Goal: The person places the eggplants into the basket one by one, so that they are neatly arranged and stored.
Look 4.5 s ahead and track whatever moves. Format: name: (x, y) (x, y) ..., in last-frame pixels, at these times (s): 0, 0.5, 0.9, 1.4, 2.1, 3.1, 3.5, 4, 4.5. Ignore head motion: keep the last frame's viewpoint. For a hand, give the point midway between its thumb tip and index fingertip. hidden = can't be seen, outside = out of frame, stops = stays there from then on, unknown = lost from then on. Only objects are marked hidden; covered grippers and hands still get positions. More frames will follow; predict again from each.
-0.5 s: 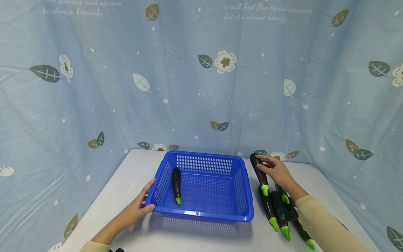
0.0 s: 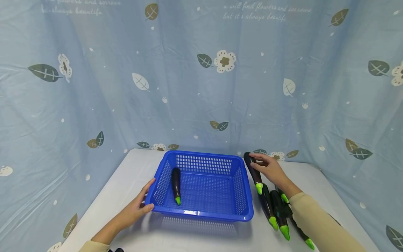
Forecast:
dark purple eggplant with pale green cap: (254, 171) (248, 170) (241, 170) (234, 170) (227, 168) (211, 173) (205, 176) (198, 179) (193, 182)
right hand: (251, 160) (244, 159) (237, 159) (229, 159) (221, 157) (205, 163) (197, 167) (189, 171) (185, 173)

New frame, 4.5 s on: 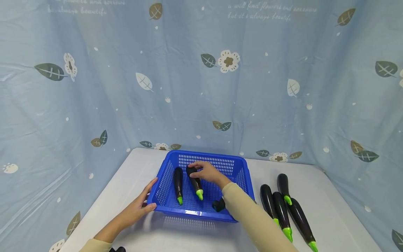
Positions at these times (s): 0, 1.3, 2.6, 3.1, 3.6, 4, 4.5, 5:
right hand: (187, 173) (183, 178) (187, 177) (193, 174) (200, 171) (207, 170) (213, 167) (222, 163)

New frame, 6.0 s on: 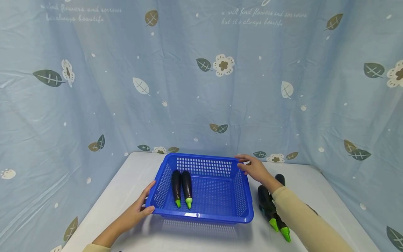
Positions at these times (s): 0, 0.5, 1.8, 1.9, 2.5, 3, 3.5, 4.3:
right hand: (236, 162) (242, 165) (266, 174) (268, 174) (276, 177) (283, 179) (283, 182) (281, 185)

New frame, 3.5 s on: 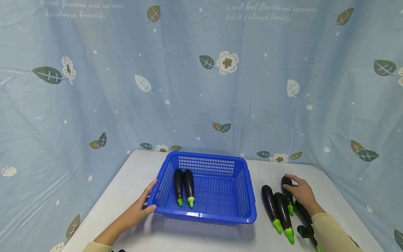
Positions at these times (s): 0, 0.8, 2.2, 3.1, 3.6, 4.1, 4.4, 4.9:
dark purple eggplant with green cap: (288, 193) (288, 193) (288, 187) (280, 184) (275, 184) (269, 182) (265, 181) (263, 178)
right hand: (287, 183) (285, 185) (285, 178) (278, 173) (271, 173) (265, 172) (262, 170) (258, 167)

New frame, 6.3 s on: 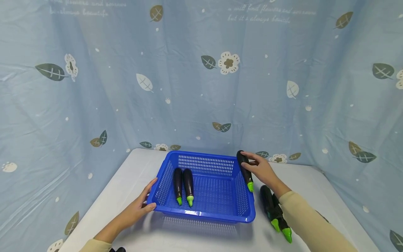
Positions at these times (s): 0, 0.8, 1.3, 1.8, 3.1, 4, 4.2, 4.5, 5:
dark purple eggplant with green cap: (246, 169) (234, 166) (227, 166) (219, 171) (206, 182) (198, 188) stops
right hand: (241, 159) (229, 156) (222, 157) (214, 161) (198, 175) (194, 181) (193, 182) (193, 182) (196, 180)

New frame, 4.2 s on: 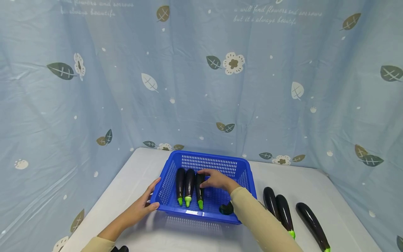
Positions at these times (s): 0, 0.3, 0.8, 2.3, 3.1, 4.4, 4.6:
right hand: (197, 182) (197, 182) (199, 180) (217, 168) (227, 162) (248, 166) (251, 168)

